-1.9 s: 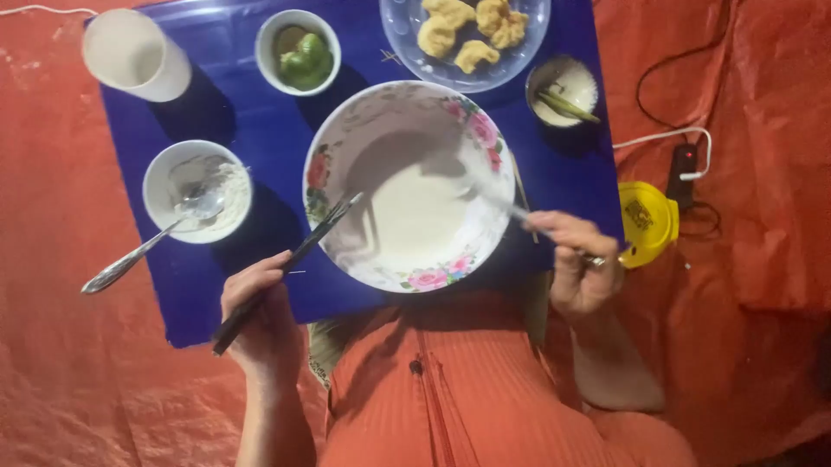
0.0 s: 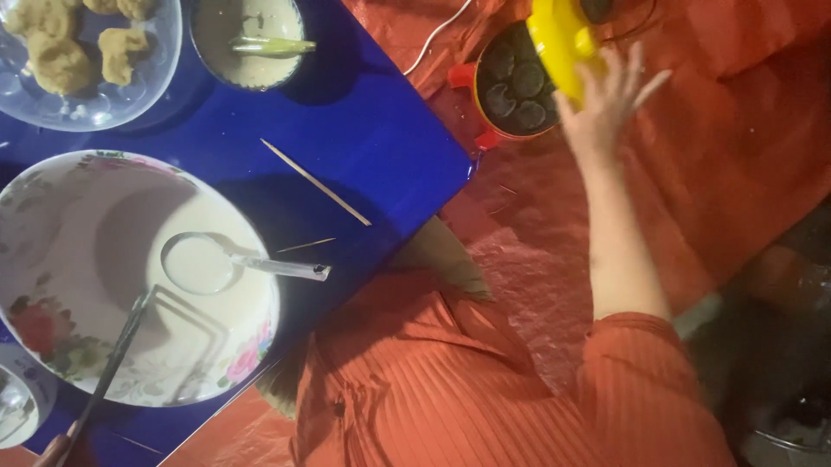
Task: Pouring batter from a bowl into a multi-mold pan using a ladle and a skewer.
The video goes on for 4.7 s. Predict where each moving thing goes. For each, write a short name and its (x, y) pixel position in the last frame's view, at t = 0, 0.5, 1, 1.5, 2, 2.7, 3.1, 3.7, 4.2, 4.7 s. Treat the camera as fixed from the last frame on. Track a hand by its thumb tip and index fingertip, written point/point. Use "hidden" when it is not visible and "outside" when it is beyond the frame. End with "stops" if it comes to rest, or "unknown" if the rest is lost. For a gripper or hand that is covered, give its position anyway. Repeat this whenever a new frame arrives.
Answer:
metal ladle: (241, 262) (241, 262) (241, 262) (312, 218) (290, 182) (279, 178) (324, 198) (330, 206) (331, 208) (318, 211)
pair of black chopsticks: hidden hidden (111, 351) (105, 429) (92, 446) (86, 395) (68, 376) (76, 369) (62, 378) (71, 364)
multi-mold pan with yellow lid: (552, 58) (602, 44) (601, 37) (499, 104) stops
right hand: (557, 90)/(577, 69) outside outside (424, 275)/(407, 162) (278, 348)/(285, 315) (311, 274)/(331, 217) (372, 265)/(394, 216) (368, 292)/(387, 232) (357, 299)/(370, 262) (346, 288)/(352, 261)

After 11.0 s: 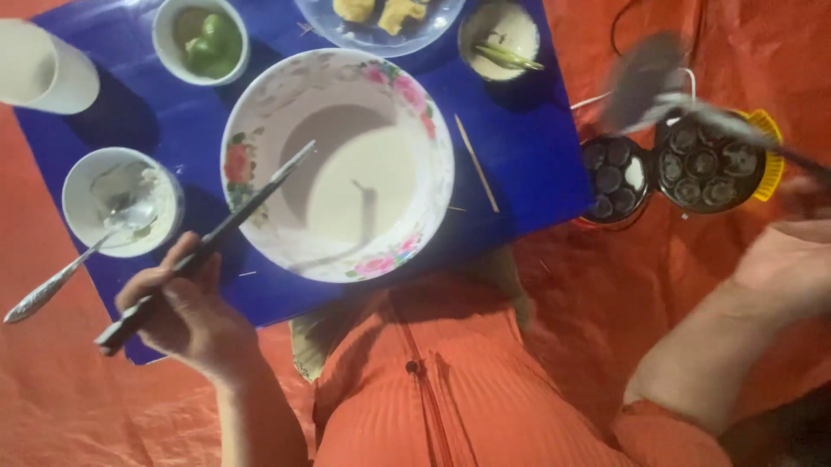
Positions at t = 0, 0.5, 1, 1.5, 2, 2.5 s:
metal ladle: hidden (411, 164) (436, 161) (437, 155) (447, 147) (444, 164)
pair of black chopsticks: (214, 241) (227, 255) (183, 251) (234, 226) (244, 224) (233, 222)
left hand: (169, 276)/(166, 276) (208, 280)/(214, 276) (144, 279)/(145, 275) (192, 241)/(194, 234) (197, 242)/(198, 236) (186, 236)/(186, 237)

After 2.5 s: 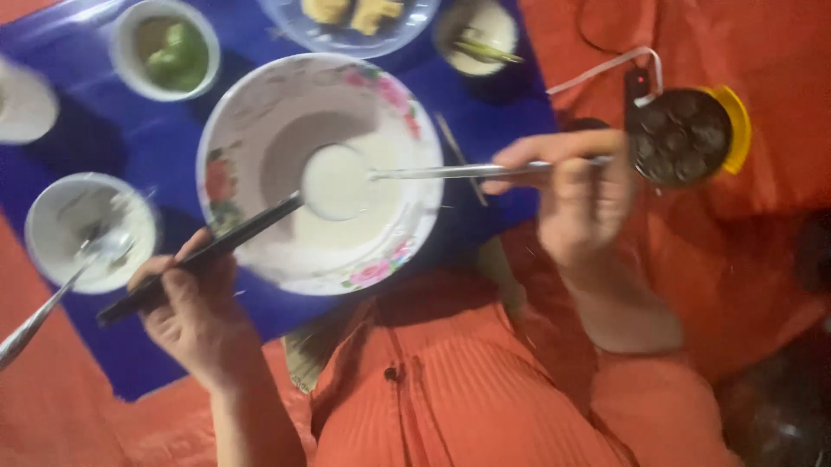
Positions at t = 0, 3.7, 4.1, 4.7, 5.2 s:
metal ladle: (435, 173) (633, 183) (697, 154) (384, 147) (406, 186)
pair of black chopsticks: (218, 246) hidden (182, 242) (205, 267) (179, 278)
right hand: (574, 165)/(559, 158) (683, 222)/(677, 218) (774, 215)/(762, 207) (454, 205)/(452, 206) (516, 154)/(503, 154)

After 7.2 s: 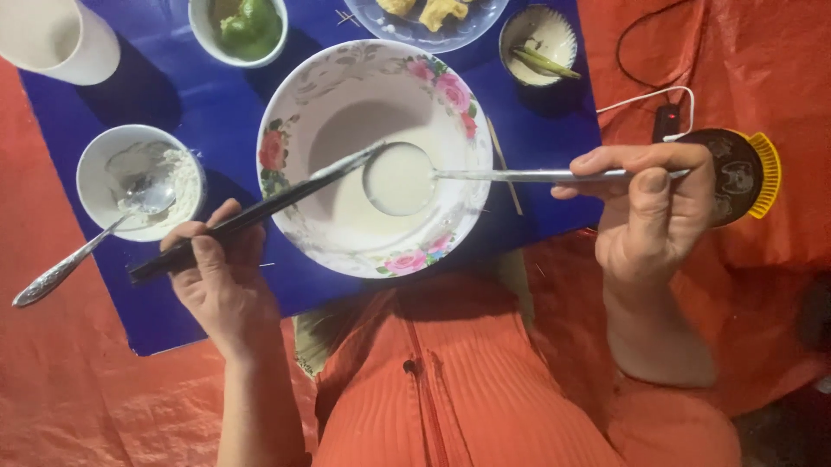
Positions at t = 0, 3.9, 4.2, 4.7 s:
metal ladle: (500, 175) (666, 199) (730, 161) (471, 125)
pair of black chopsticks: (262, 210) (209, 182) (199, 208) (205, 255)
left hand: (201, 237)/(201, 233) (122, 237)/(114, 220) (132, 245)/(130, 243) (179, 288)/(178, 289)
right hand: (655, 171)/(637, 161) (714, 247)/(709, 242) (803, 233)/(789, 223) (562, 161)/(551, 152)

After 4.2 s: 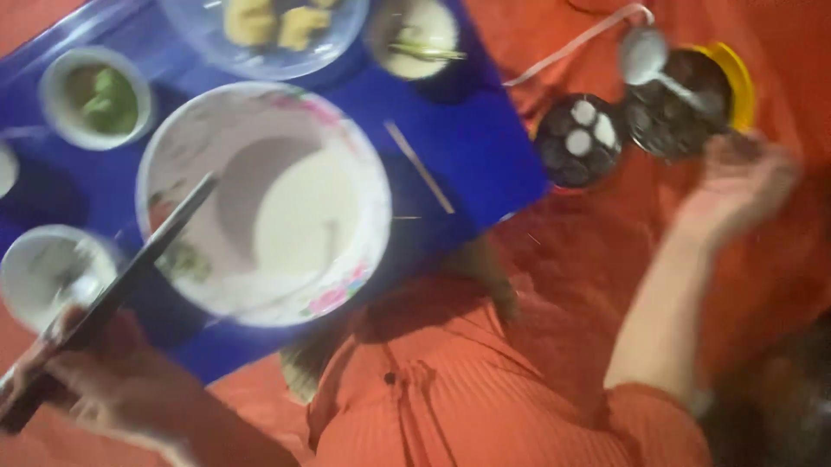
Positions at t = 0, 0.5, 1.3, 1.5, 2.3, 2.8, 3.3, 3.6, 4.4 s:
metal ladle: (682, 91) (327, 160) (304, 252) (284, 204) (367, 174) (373, 165) (375, 175) (378, 185) (379, 184)
pair of black chopsticks: (114, 296) (118, 347) (130, 327) (115, 336) (148, 309) (170, 289) (180, 279) (160, 275) (146, 263)
left hand: (50, 353)/(48, 352) (97, 388)/(99, 387) (113, 361)/(122, 350) (99, 379)/(109, 365) (106, 338)/(108, 332) (115, 319)/(118, 306) (132, 306)/(136, 297) (113, 305)/(112, 296) (80, 314)/(79, 305)
right hand: (774, 153)/(759, 145) (421, 179)/(412, 170) (365, 272)/(371, 270) (348, 200)/(345, 196) (496, 112)/(491, 107) (521, 126)/(520, 113) (528, 150)/(531, 136) (520, 151)/(523, 137) (504, 157)/(505, 145)

